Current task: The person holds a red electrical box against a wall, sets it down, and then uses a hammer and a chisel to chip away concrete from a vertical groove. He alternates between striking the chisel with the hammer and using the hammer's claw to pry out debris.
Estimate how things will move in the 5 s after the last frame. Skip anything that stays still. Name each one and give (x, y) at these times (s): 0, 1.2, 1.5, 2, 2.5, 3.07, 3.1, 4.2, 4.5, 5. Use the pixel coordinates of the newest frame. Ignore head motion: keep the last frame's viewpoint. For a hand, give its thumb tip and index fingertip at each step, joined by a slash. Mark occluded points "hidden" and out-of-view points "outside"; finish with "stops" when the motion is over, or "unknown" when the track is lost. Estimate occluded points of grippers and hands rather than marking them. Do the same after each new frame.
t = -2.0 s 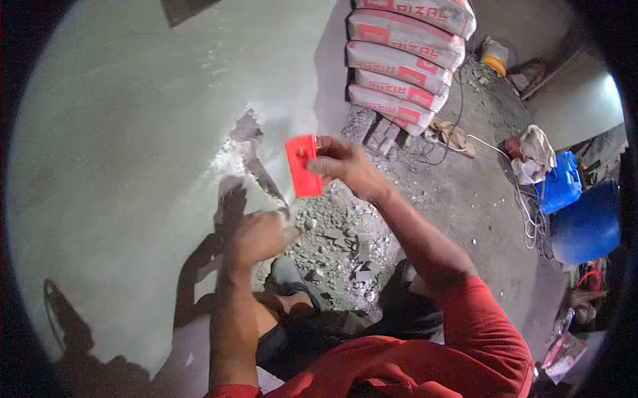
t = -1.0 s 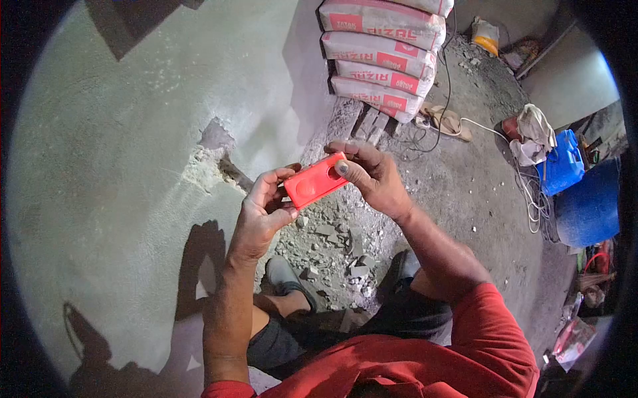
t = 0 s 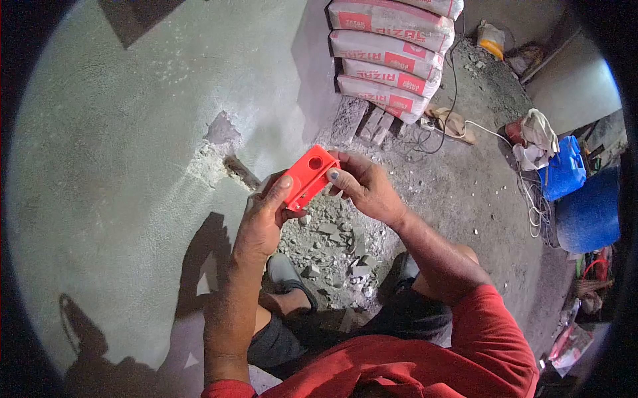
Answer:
red plastic electrical box: (309, 178) (249, 158) (250, 159) (244, 159) (241, 159) (239, 157) (240, 158) (234, 154) stops
left hand: (281, 173)/(296, 169) (229, 161)/(244, 159) (225, 160)/(243, 157) (220, 161)/(237, 160) (216, 162)/(236, 159) (213, 162)/(230, 159) (213, 162)/(231, 159) (208, 159)/(227, 154) stops
right hand: (332, 170)/(329, 156) (326, 208)/(325, 187) (330, 212)/(327, 191) (333, 218)/(330, 199) (332, 222)/(333, 204) stops

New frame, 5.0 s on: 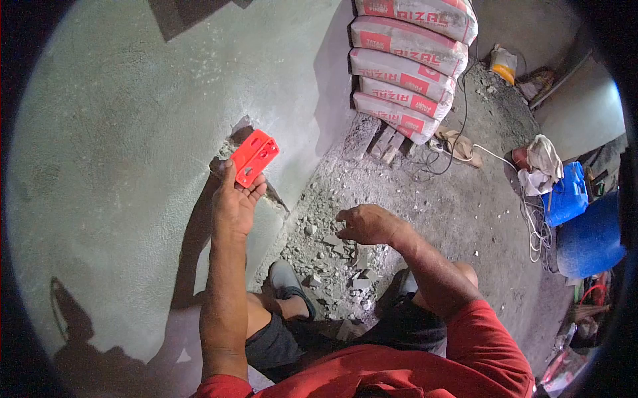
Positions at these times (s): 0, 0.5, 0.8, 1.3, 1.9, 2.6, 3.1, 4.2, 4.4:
red plastic electrical box: (253, 157) (250, 157) (251, 157) (251, 157) (250, 156) (250, 157) (251, 158) (318, 270) (315, 258)
claw hammer with green handle: hidden hidden hidden hidden hidden hidden (593, 276) (565, 274) (565, 279)
left hand: (227, 158)/(247, 157) (225, 160)/(242, 157) (226, 159)/(243, 157) (226, 158)/(245, 158) (226, 158)/(243, 156) (226, 159)/(242, 156) (227, 160)/(243, 157) (316, 255)/(305, 257) (318, 256)/(307, 254)
right hand: (341, 233)/(342, 216) (341, 234)/(341, 219) (341, 233)/(342, 220) (342, 233)/(342, 220) (341, 234)/(340, 219) (339, 235)/(343, 223) (367, 219)/(367, 206) (516, 303)/(530, 273) (516, 301)/(533, 279)

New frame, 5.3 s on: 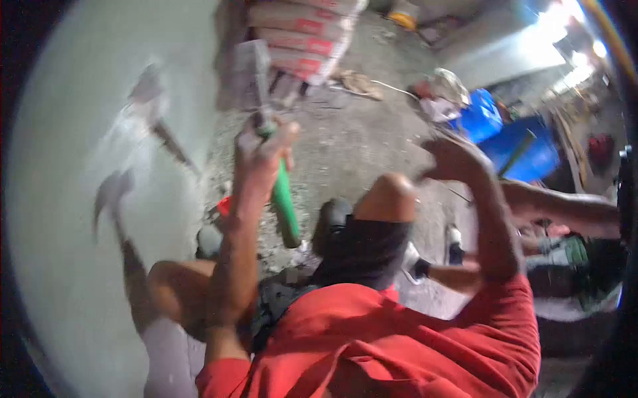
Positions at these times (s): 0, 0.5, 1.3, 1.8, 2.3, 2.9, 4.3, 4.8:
claw hammer with green handle: (271, 151) (254, 154) (311, 150) (320, 111) (309, 101) (266, 117) (246, 127) (241, 127)
chisel with thin green handle: (514, 157) (514, 157) (302, 119) (262, 141) (205, 178) (194, 173) (199, 191) (198, 179)
left hand: (295, 126)/(287, 125) (293, 141)/(288, 141) (292, 172)/(284, 164) (254, 165)/(252, 159) (204, 182)/(195, 177) (196, 171)/(190, 183) (199, 191)/(191, 196) (197, 170)/(197, 187)
right hand: (418, 173)/(423, 134) (464, 184)/(465, 181) (300, 122)/(288, 137) (282, 142)/(278, 158) (292, 125)/(285, 140) (245, 146)/(249, 153) (228, 146)/(233, 161) (224, 155)/(229, 163)

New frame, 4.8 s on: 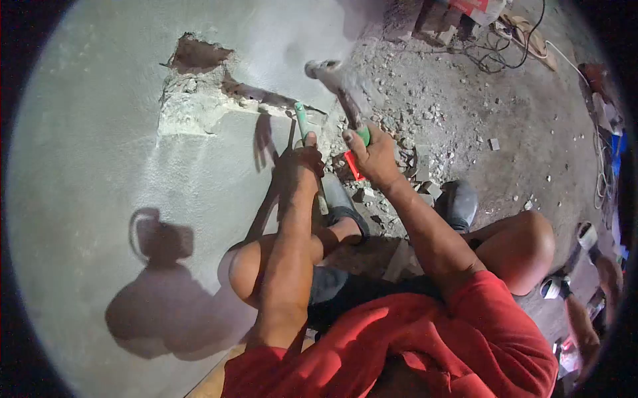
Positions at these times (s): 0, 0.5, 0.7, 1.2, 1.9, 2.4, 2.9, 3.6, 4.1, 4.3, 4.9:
claw hammer with green handle: (363, 134) (349, 140) (355, 122) (374, 136) (376, 130) (355, 142) (360, 135) (356, 141) (381, 124) (379, 132) (373, 154)
chisel with thin green handle: (310, 151) (310, 151) (310, 151) (313, 154) (311, 155) (309, 160) (310, 158) (308, 155) (328, 159) (314, 153) (312, 151)
left hand: (312, 133)/(313, 148) (315, 133)/(315, 144) (315, 132)/(320, 143) (319, 142)/(311, 148) (322, 146)/(314, 151) (312, 141)/(310, 149) (313, 142)/(311, 151) (310, 140)/(312, 150) (333, 149)/(327, 154) (318, 141)/(313, 148) (315, 136)/(310, 146)
right hand: (345, 131)/(356, 135) (327, 133)/(343, 134) (337, 120)/(355, 126) (360, 129)/(371, 137) (367, 119)/(367, 134) (344, 138)/(355, 143) (347, 134)/(359, 138) (338, 139)/(353, 139) (365, 114)/(374, 129) (364, 123)/(370, 137) (355, 146)/(360, 155)

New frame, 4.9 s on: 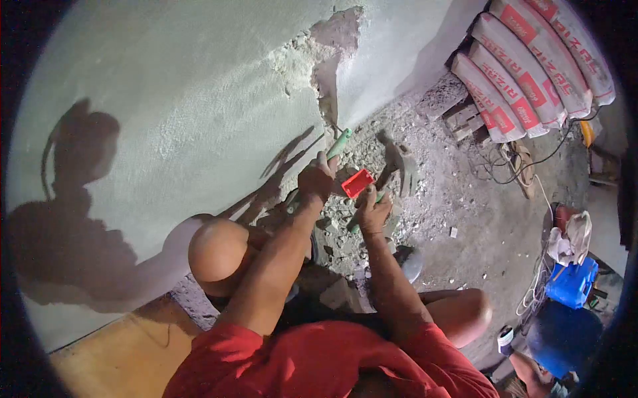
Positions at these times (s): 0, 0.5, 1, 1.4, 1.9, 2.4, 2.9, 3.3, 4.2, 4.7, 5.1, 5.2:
claw hammer with green handle: (378, 195) (377, 189) (374, 190) (365, 170) (375, 176) (381, 177) (383, 183) (372, 177) (385, 164) (381, 176) (381, 183) (380, 187)
left hand: (336, 154)/(323, 159) (334, 155)/(323, 160) (329, 150)/(322, 159) (332, 148)/(326, 155) (337, 152)/(331, 156) (331, 170)/(323, 175) (334, 154)/(322, 161) (336, 153)/(324, 161) (334, 147)/(328, 158) (333, 170)/(325, 176) (333, 155)/(325, 164) (333, 154)/(325, 163)
right hand: (369, 181)/(365, 190) (373, 176)/(367, 189) (356, 185)/(360, 180) (351, 170)/(360, 169) (351, 170)/(361, 163) (370, 169)/(375, 176) (368, 174)/(370, 181) (358, 171)/(363, 172) (366, 156)/(370, 159) (371, 168)/(372, 176) (369, 175)/(370, 183) (364, 178)/(368, 177)

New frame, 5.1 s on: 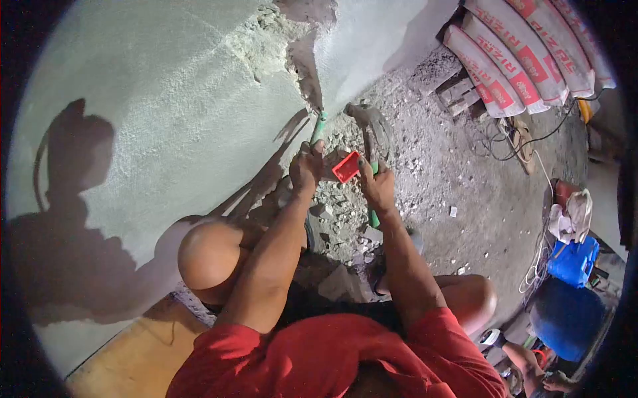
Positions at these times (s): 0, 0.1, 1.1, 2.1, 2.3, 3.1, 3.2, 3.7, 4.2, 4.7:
claw hammer with green handle: (374, 167) (373, 172) (441, 142) (440, 231) (439, 239) (433, 236) (433, 236) (435, 243) stops
chisel with thin green handle: (312, 147) (313, 147) (336, 150) (288, 105) (283, 109) (290, 111) (287, 112) (303, 118) stops
left hand: (320, 140)/(313, 150) (320, 139)/(313, 149) (348, 146)/(340, 157) (314, 82)/(301, 96) (312, 85)/(298, 100) (319, 92)/(303, 102) (318, 92)/(301, 102) (336, 97)/(314, 107) (341, 102)/(319, 110) (332, 99)/(313, 110)
right hand: (360, 160)/(362, 167) (354, 163)/(359, 162) (424, 145)/(443, 144) (407, 233)/(407, 231) (406, 245)/(408, 241) (401, 241)/(402, 235) (401, 241)/(401, 235) (403, 244)/(403, 240) stops

